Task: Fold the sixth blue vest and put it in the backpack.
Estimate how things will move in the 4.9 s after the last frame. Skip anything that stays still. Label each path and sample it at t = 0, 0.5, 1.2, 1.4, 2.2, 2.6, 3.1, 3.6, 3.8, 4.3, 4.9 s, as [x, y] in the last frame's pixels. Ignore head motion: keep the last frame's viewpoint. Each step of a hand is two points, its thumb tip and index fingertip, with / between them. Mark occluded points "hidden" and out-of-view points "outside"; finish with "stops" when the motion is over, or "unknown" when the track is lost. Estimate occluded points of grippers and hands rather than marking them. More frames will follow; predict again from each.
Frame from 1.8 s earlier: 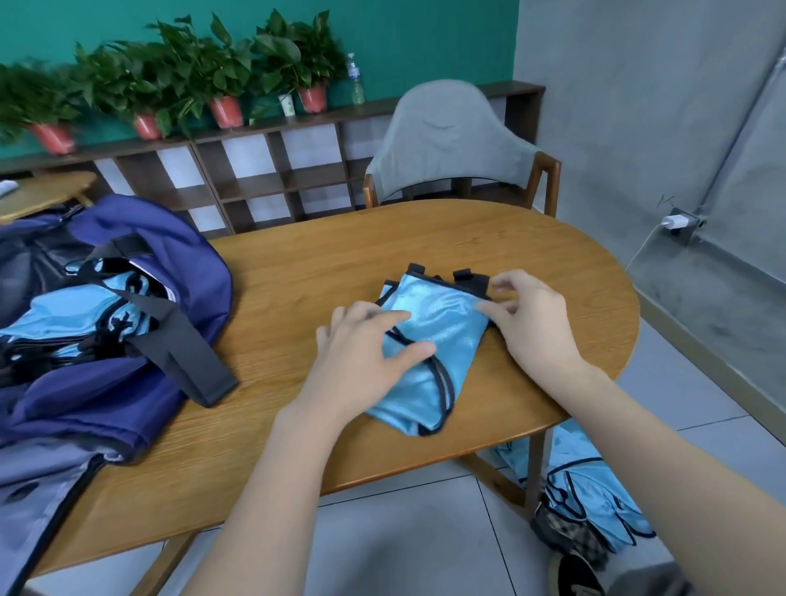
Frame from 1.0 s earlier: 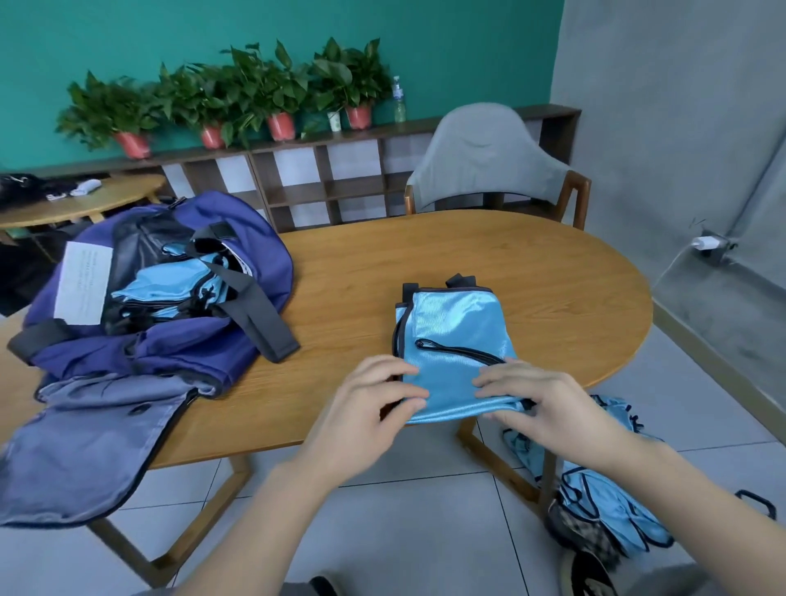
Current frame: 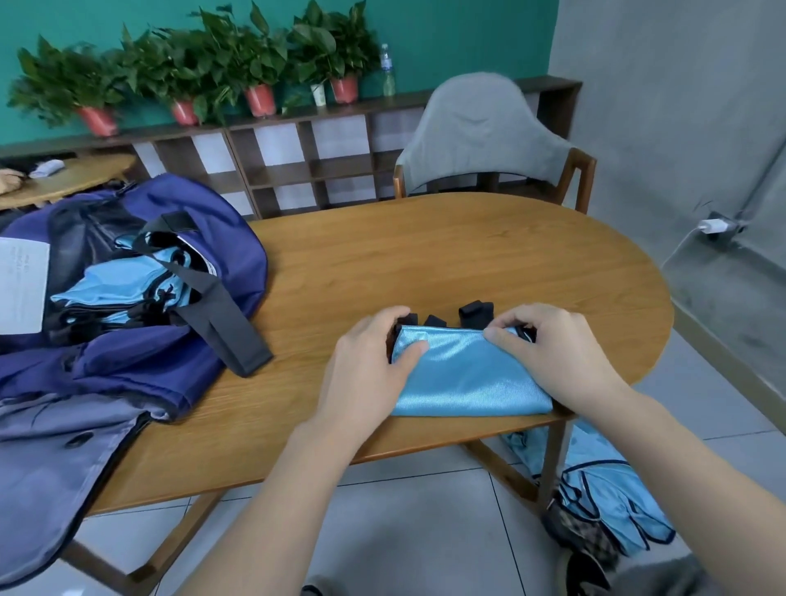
light blue vest with black trim: [469, 371] [442, 339] [440, 346] [435, 352] [360, 362] [239, 371] [67, 307] [107, 246] [120, 255] [145, 262] [176, 266]
left hand: [422, 342]/[413, 309] [428, 332]/[413, 366] [415, 341]/[407, 304] [408, 340]/[414, 326] [332, 375]/[338, 331] [210, 394]/[225, 368] [34, 314]/[42, 289] [83, 260]/[95, 242] [93, 264]/[113, 251] [124, 280]/[142, 263] [142, 281]/[147, 267]
right hand: [488, 328]/[489, 333] [491, 309]/[502, 302] [469, 333]/[467, 300] [467, 337]/[461, 294] [393, 348]/[388, 331] [276, 341]/[273, 328] [97, 313]/[111, 292] [128, 247]/[136, 230] [133, 257]/[150, 242] [146, 251]/[212, 226] [180, 292]/[220, 269]

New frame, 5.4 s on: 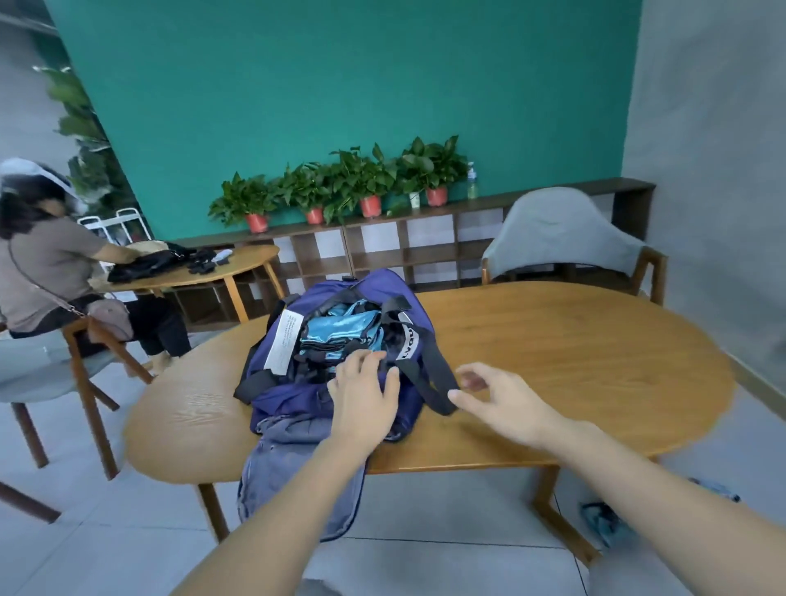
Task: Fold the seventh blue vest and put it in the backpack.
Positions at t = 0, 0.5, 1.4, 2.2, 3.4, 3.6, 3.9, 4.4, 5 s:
light blue vest with black trim: hidden [692, 563] [692, 563] [686, 556] outside outside [761, 234] [577, 219] [549, 363]
left hand: [391, 368]/[384, 356] [725, 472]/[722, 454] [734, 560]/[718, 547] [679, 541]/[678, 543] outside outside outside outside [505, 325]/[513, 316]
right hand: [451, 394]/[454, 373] [725, 508]/[724, 493] [780, 590]/[780, 592] [759, 587]/[765, 593] outside outside outside outside [594, 320]/[588, 305]

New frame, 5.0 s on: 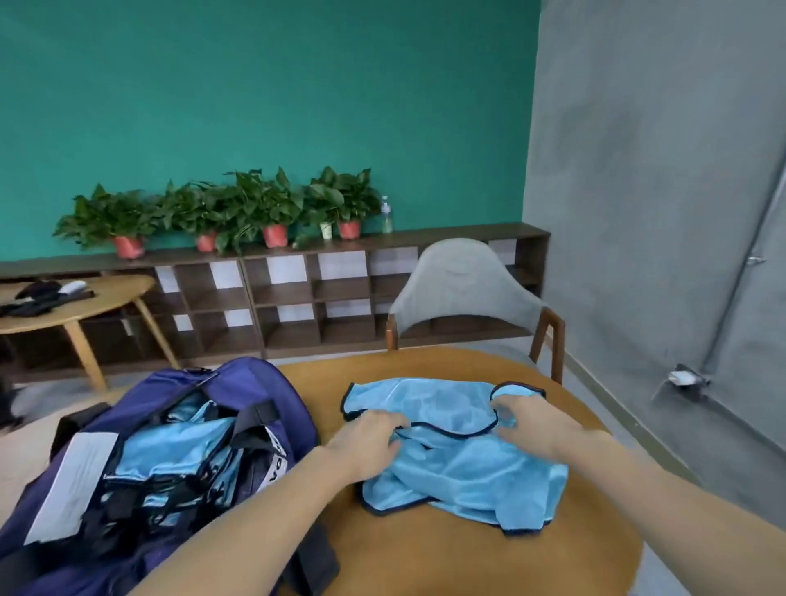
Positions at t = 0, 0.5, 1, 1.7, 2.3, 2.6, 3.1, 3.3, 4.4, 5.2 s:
light blue vest with black trim: [454, 449] [452, 451] [446, 456] [471, 445] [471, 499] [472, 515] [457, 503] [456, 506] [481, 511] [474, 515]
left hand: [398, 436]/[409, 418] [442, 514]/[444, 502] [514, 498]/[503, 484] [384, 374]/[393, 369] [341, 582]/[359, 583] [371, 574]/[382, 563] [420, 432]/[421, 421] [428, 433]/[426, 421] [371, 429]/[385, 427] [357, 588]/[381, 585]
right hand: [497, 428]/[491, 403] [495, 536]/[493, 503] [520, 492]/[516, 484] [581, 380]/[578, 381] [618, 569]/[603, 556] [609, 587]/[598, 559] [443, 433]/[443, 424] [440, 437]/[445, 427] [561, 425]/[578, 434] outside/[600, 595]

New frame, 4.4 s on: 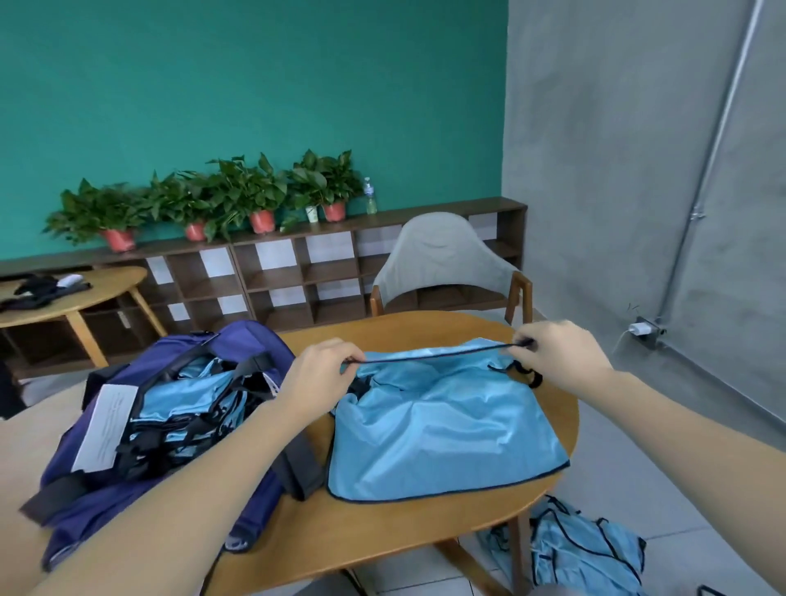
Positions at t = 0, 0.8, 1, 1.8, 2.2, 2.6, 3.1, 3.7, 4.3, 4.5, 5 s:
light blue vest with black trim: [442, 420] [439, 427] [438, 431] [452, 433] [446, 388] [461, 318] [486, 257] [453, 349] [432, 380] [436, 395] [422, 347]
left hand: [351, 363]/[362, 361] [346, 486]/[366, 485] [377, 515]/[375, 484] [339, 466]/[355, 465] [303, 297]/[301, 289] [204, 28]/[217, 9] outside [176, 99]/[187, 92] [286, 251]/[285, 248] [299, 304]/[303, 305] [329, 242]/[328, 251]
right hand: [504, 348]/[517, 354] [545, 484]/[538, 478] [539, 494]/[543, 485] [597, 448]/[596, 449] [612, 286]/[598, 281] [730, 34]/[707, 20] outside [731, 52]/[702, 53] [549, 245]/[557, 237] [529, 281]/[543, 272] [500, 240]/[498, 245]

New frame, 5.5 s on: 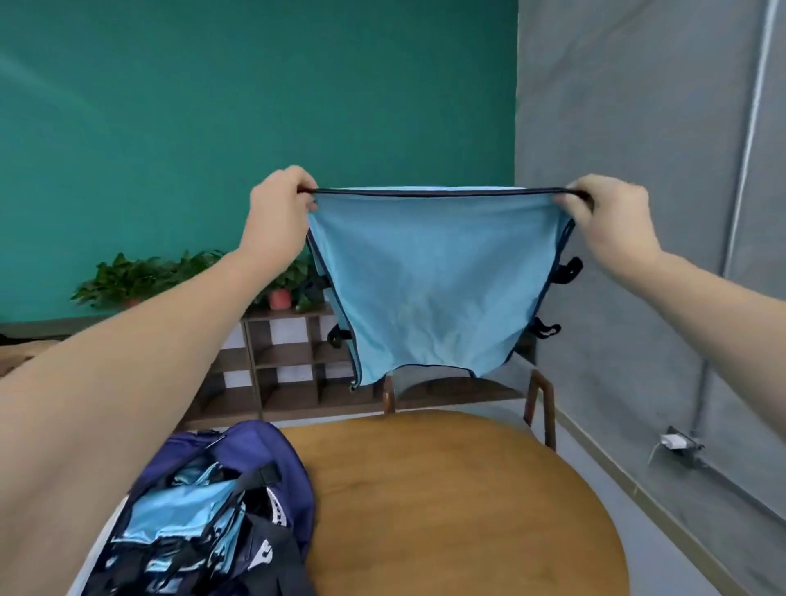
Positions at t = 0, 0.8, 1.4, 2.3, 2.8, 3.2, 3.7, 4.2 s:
light blue vest with black trim: [440, 280] outside outside outside [476, 584] outside [480, 585] [473, 574]
left hand: [294, 201]/[310, 198] outside [353, 494]/[359, 497] [349, 555]/[372, 518] [357, 462]/[360, 463] [356, 497]/[363, 494] [373, 482]/[361, 468] [427, 582]/[403, 543]
right hand: [561, 195]/[564, 201] outside [602, 498]/[602, 505] [567, 536]/[577, 552] [553, 463]/[556, 468] [546, 490]/[552, 502] [539, 475]/[554, 465] [501, 563]/[505, 523]

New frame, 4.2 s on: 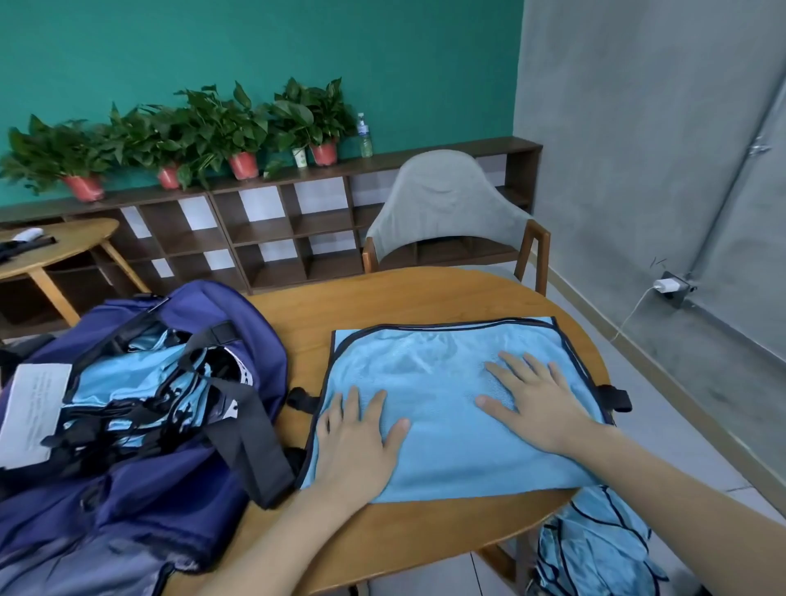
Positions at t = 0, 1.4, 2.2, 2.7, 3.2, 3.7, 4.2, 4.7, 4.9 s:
light blue vest with black trim: [452, 408] [444, 406] [441, 426] [438, 449] [448, 493] [438, 445] stops
left hand: [404, 418]/[381, 387] [361, 471]/[366, 457] [378, 501]/[377, 467] outside/[378, 516] [353, 520]/[350, 518] [339, 398]/[348, 411] [355, 479]/[358, 413] [377, 429]/[359, 414] [364, 414]/[355, 415]
right hand: [481, 397]/[487, 363] [497, 465]/[496, 453] [497, 554]/[497, 502] [548, 531]/[531, 505] [549, 537]/[552, 521] [492, 394]/[491, 389] stops

